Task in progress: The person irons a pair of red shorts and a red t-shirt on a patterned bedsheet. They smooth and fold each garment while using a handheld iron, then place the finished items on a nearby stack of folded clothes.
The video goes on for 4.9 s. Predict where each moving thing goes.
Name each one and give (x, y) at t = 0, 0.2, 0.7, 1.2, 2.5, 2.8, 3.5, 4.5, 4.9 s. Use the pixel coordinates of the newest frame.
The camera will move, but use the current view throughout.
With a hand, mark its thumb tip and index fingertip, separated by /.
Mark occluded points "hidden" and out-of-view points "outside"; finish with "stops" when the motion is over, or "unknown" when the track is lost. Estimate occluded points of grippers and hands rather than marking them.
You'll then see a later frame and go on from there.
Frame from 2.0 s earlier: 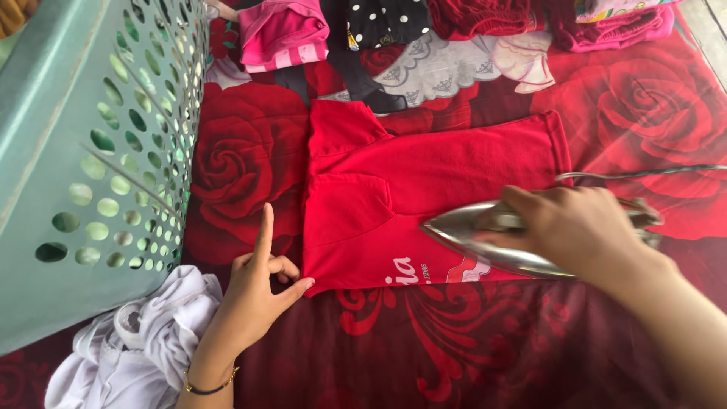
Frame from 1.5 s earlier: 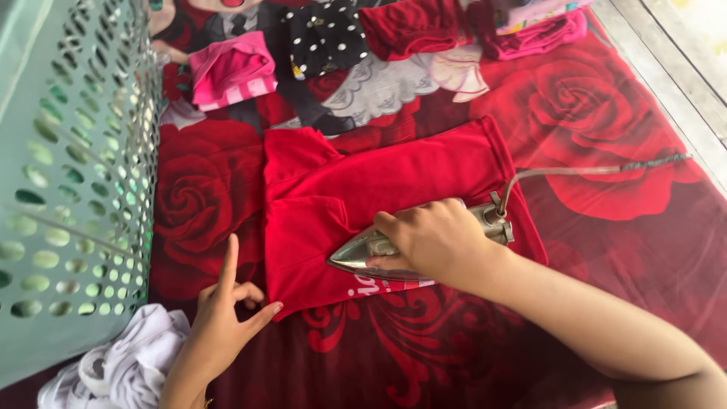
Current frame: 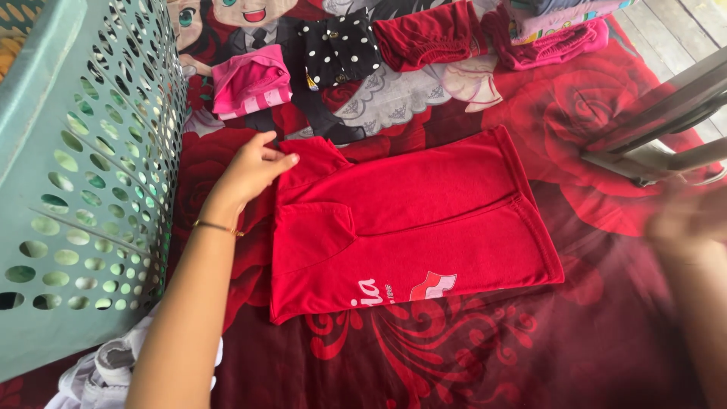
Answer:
metal clothes iron: (665, 131) (665, 131) (665, 131) (665, 131) hidden (645, 95) (471, 235) (420, 242) (487, 238)
red printed t-shirt: (409, 227) (413, 226) (406, 235) (409, 252) (417, 253) stops
left hand: (296, 160)/(275, 134) (298, 152)/(284, 138) (267, 200)/(261, 192) (288, 259)/(284, 261) (306, 248)/(302, 219) (302, 240)/(288, 212) (306, 246)/(281, 209) (366, 320)/(353, 278) (368, 318)/(357, 277)
right hand: (634, 180)/(688, 158) (499, 155)/(493, 126) (524, 202)/(529, 191) (530, 276)/(527, 254) unknown

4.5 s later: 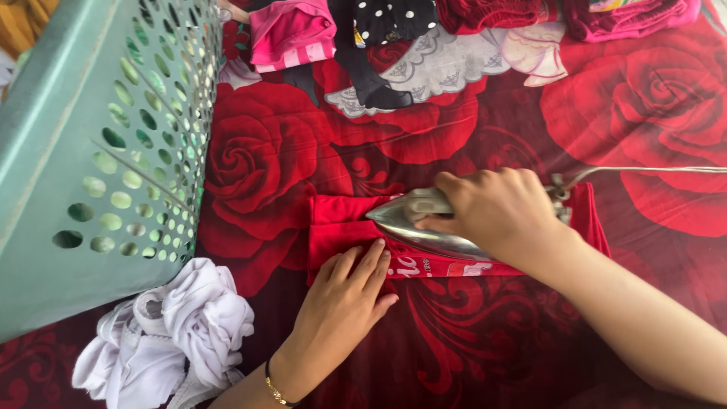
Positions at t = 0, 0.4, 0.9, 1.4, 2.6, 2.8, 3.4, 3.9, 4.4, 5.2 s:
metal clothes iron: (463, 224) (545, 222) (530, 231) (568, 219) (375, 227) (397, 230) (464, 234) (533, 235) (532, 226) outside
left hand: (394, 298)/(384, 255) (396, 297)/(388, 254) (394, 299)/(388, 257) (294, 227)/(302, 218) (306, 258)/(303, 245) (339, 256)/(343, 248) (352, 271)/(366, 238) (354, 271)/(371, 238) stops
right hand: (424, 227)/(452, 187) (492, 234)/(516, 192) (472, 239)/(494, 195) (556, 198)/(605, 181) (342, 228)/(366, 183) (366, 231)/(392, 189) (417, 236)/(447, 194) (478, 235)/(505, 188) (475, 231)/(502, 192) outside

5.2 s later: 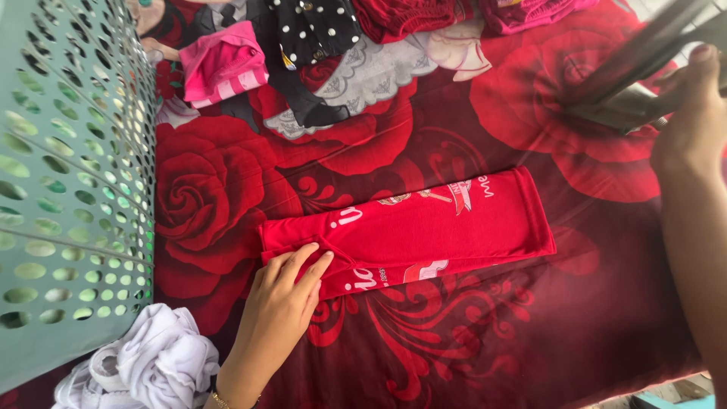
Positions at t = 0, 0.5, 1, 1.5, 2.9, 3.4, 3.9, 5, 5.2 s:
metal clothes iron: (642, 80) (561, 118) (561, 118) (561, 118) (561, 118) (537, 172) (517, 214) (379, 397) (449, 361)
red printed t-shirt: (407, 237) (407, 237) (396, 239) (339, 250) (393, 273) stops
left hand: (318, 287)/(329, 252) (314, 288)/(322, 255) (279, 267)/(279, 237) (304, 281)/(309, 254) (380, 320)/(391, 294) (424, 403)/(434, 326) (267, 358)/(279, 294) (245, 358)/(242, 309) (249, 361)/(248, 311)
right hand: (708, 55)/(678, 68) (662, 144)/(654, 149) (514, 212)/(526, 212) (345, 258)/(337, 235) (466, 287)/(417, 264) unknown

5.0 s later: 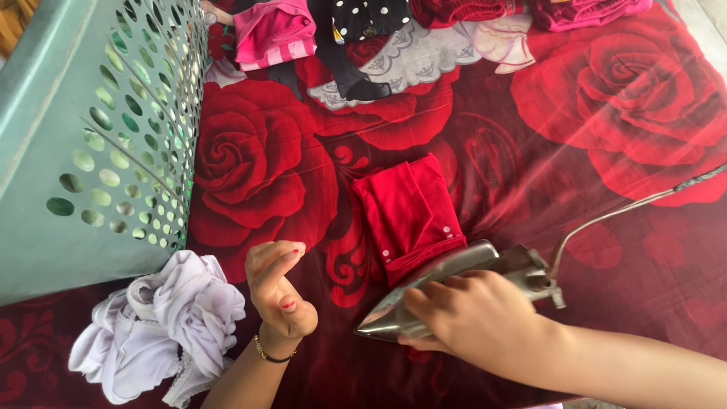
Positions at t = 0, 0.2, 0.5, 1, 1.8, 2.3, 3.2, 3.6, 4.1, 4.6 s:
metal clothes iron: (457, 295) (513, 293) (468, 294) (550, 276) (618, 132) (602, 138) (412, 162) (407, 162) (388, 140) (421, 196)
red printed t-shirt: (424, 256) (424, 256) (424, 256) (424, 256) (404, 202) (400, 193) stops
left hand: (291, 294)/(291, 251) (294, 297)/(296, 253) (326, 307)/(333, 259) (384, 296)/(408, 278) (378, 227)/(387, 225) (397, 218)/(383, 178) (444, 297)/(448, 290) (439, 318)/(432, 306) (438, 323)/(429, 308) (446, 340)/(426, 348)
right hand: (410, 341)/(421, 296) (456, 331)/(466, 277) (423, 348)/(435, 304) (539, 291)/(543, 252) (682, 128)/(662, 159) (643, 135)/(642, 138) (368, 182)/(384, 136) (366, 184)/(386, 143) (362, 147)/(377, 121) (368, 223)/(384, 172)

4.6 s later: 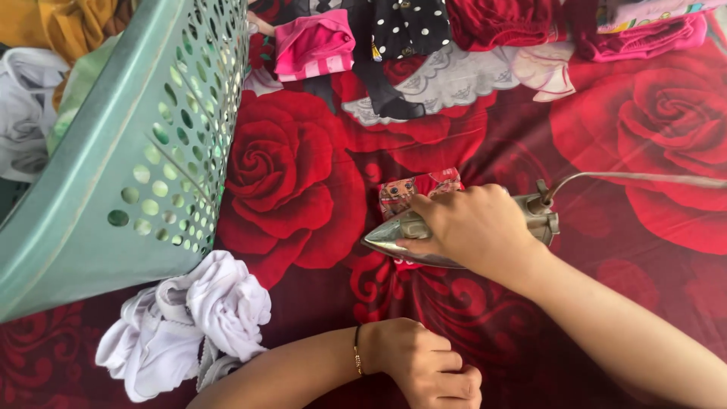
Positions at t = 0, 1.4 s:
metal clothes iron: (460, 233) (666, 148)
left hand: (474, 376)/(453, 382) (402, 164)/(396, 156)
right hand: (399, 250)/(416, 199) (725, 139)/(703, 169)

